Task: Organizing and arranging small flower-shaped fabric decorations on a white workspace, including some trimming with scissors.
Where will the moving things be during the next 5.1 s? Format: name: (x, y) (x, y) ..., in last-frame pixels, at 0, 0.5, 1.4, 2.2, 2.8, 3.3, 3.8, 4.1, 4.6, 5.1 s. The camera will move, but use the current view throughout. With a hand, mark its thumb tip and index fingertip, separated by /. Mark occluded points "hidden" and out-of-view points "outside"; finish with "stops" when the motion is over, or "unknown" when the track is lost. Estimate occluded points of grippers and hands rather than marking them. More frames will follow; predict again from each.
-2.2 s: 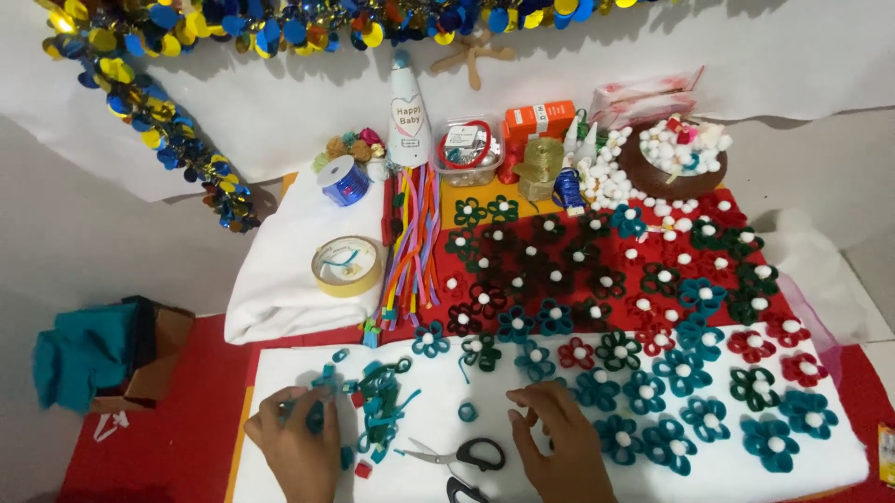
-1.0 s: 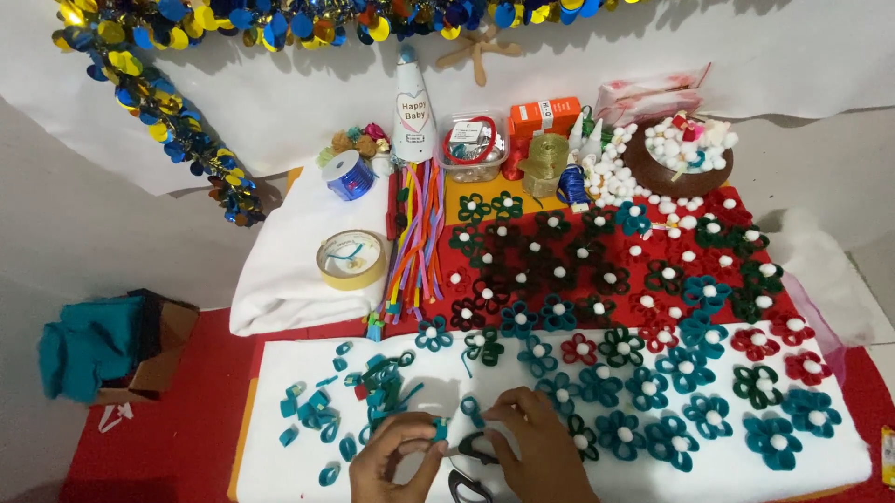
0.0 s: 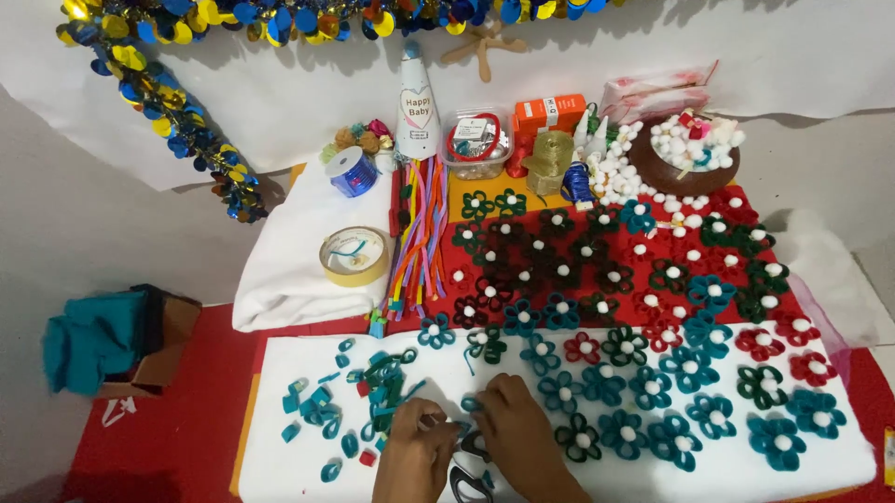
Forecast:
teal fabric petal loop: (471, 404) (496, 389) (498, 398) stops
teal fabric petal loop: (460, 428) (491, 406) stops
teal fabric petal loop: (298, 386) (298, 386) (298, 386) (298, 386) (296, 393) (392, 402) (466, 437) (427, 391) (443, 402) (443, 402)
left hand: (449, 437)/(462, 430) (477, 421)/(485, 410) (494, 424)/(494, 391) (290, 416)/(276, 402) (298, 400)/(290, 386) (391, 419)/(390, 405) (469, 443)/(469, 429) (432, 425)/(427, 402) (450, 442)/(443, 415) (438, 421)/(430, 402)
right hand: (479, 418)/(479, 405) (507, 398)/(507, 392) (508, 413)/(509, 411) (519, 421)/(524, 380) (505, 437)/(505, 400) (494, 440)/(489, 424) (495, 431)/(487, 430) (516, 418)/(512, 416) (517, 414)/(510, 419) (519, 423)/(519, 412)

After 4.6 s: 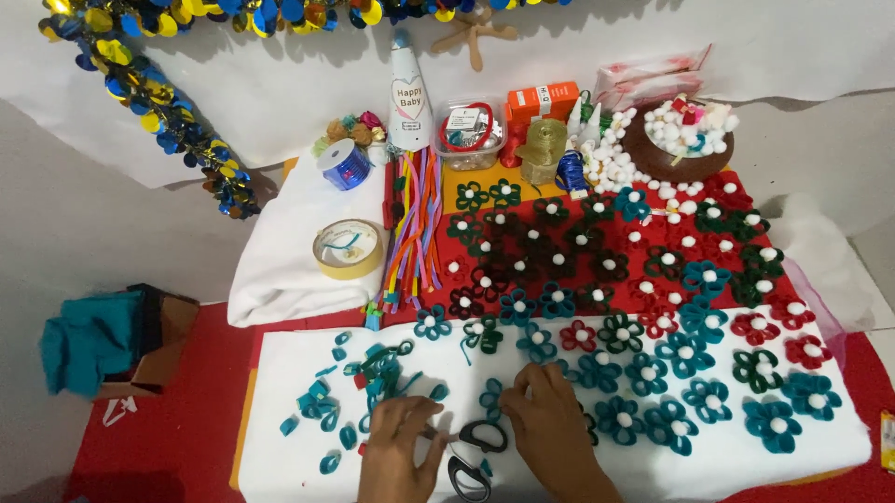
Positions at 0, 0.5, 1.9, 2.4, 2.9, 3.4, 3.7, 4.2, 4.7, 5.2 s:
teal fabric petal loop: (439, 393) (439, 393) (498, 407) (508, 390) stops
teal fabric petal loop: hidden hidden hidden hidden (330, 461) (326, 434) (333, 412) (463, 421) (514, 417) (504, 420)
left hand: (446, 431)/(439, 405) (433, 411)/(425, 392) (498, 424)/(496, 400) (496, 420)/(486, 372) (487, 414)/(466, 373) (338, 425)/(318, 426) (343, 422)/(331, 411) (459, 431)/(449, 421) (491, 492)/(475, 426) (454, 447)/(462, 430)
right hand: (513, 402)/(505, 407) (514, 410)/(514, 400) (524, 411)/(513, 399) (527, 394)/(513, 394) (530, 393)/(517, 382) (595, 399)/(585, 400) (587, 410)/(580, 402) (484, 428)/(478, 414) (527, 408)/(524, 409) (518, 408)/(513, 417)

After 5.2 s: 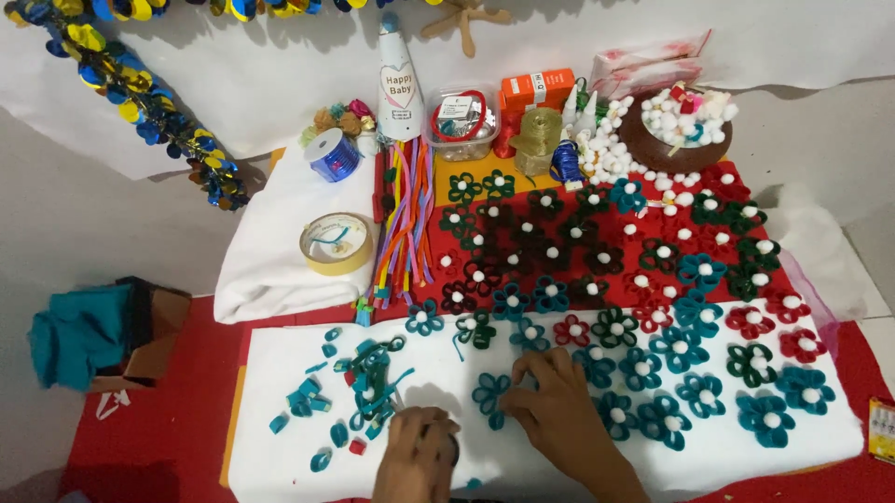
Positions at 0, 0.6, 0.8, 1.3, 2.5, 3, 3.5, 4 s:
black-handled scissors: (445, 446) (419, 438) (411, 434) stops
teal fabric petal loop: hidden hidden hidden hidden hidden (311, 386) (402, 403) (458, 427)
left hand: (447, 443)/(454, 427) (394, 419)/(384, 399) (346, 399)/(334, 376) (331, 374)/(322, 364) (355, 387)/(343, 374) (309, 394)/(295, 378) (409, 420)/(391, 404) (463, 443)/(446, 425)
right hand: (510, 404)/(506, 413) (528, 398)/(507, 385) (538, 386)/(519, 377) (553, 389)/(542, 380) (508, 420)/(500, 402) (512, 417)/(503, 403) (468, 437)/(465, 417) (472, 424)/(469, 416)

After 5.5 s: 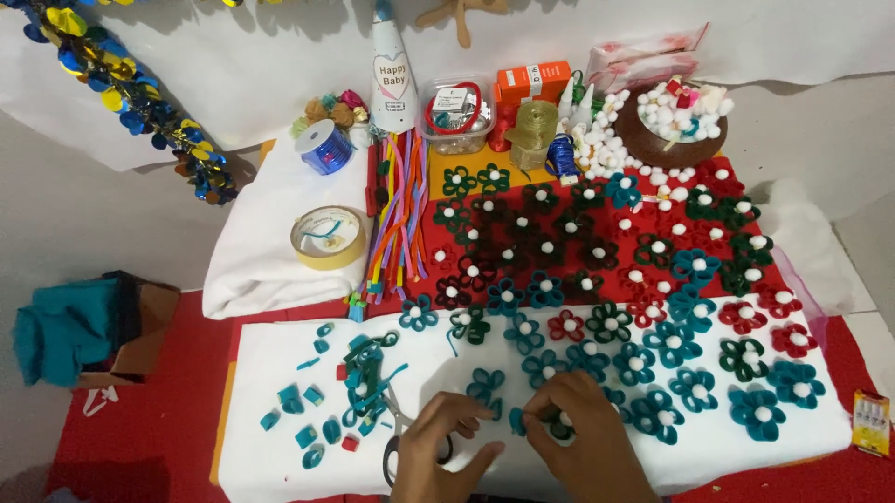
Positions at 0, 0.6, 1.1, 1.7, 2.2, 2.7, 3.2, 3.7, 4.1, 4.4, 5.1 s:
teal fabric petal loop: (517, 421) (508, 424) (509, 396) (513, 391) (513, 392) (513, 392) (513, 387) (520, 372) (530, 369) (513, 371) (500, 389)
left hand: (508, 445)/(492, 412) (506, 433)/(499, 418) (488, 427)/(491, 421) (495, 408)/(491, 406) (507, 426)/(477, 372) (505, 417)/(478, 359) (505, 415)/(481, 361) (506, 411)/(493, 384) (516, 401)/(505, 389) (518, 412)/(501, 387) (498, 416)/(476, 365)
right hand: (525, 417)/(529, 420) (523, 426)/(513, 420) (520, 403)/(515, 396) (527, 398)/(522, 396) (532, 401)/(520, 395) (527, 401)/(516, 395) (530, 398)/(519, 393) (533, 384)/(528, 378) (545, 380)/(533, 370) (531, 378)/(519, 372) (516, 377)/(497, 377)

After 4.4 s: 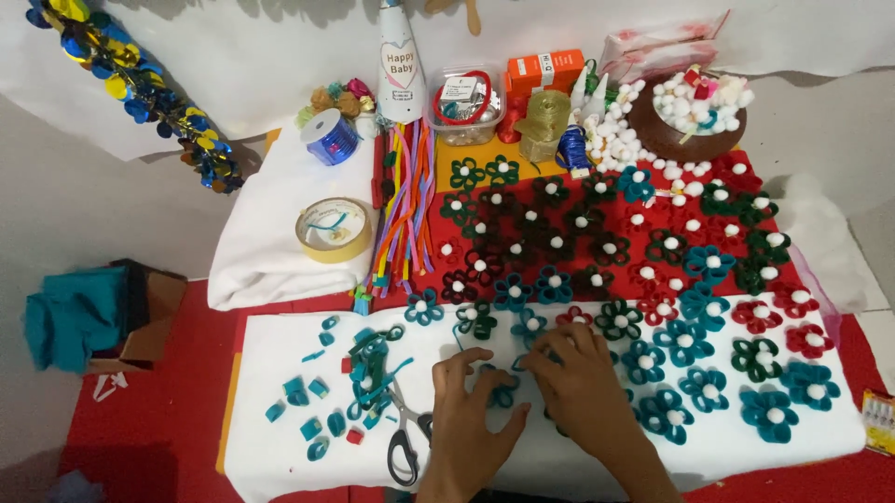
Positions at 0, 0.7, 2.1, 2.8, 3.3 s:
teal fabric petal loop: (520, 363) (507, 381) stops
left hand: (526, 405)/(508, 379) (505, 409)/(483, 357) (502, 407)/(469, 373) (495, 406)/(472, 377) (503, 413)/(477, 386)
right hand: (539, 370)/(527, 364) (523, 369)/(504, 369) (613, 336)/(603, 317) (697, 122)/(681, 105) (665, 96)/(668, 82)

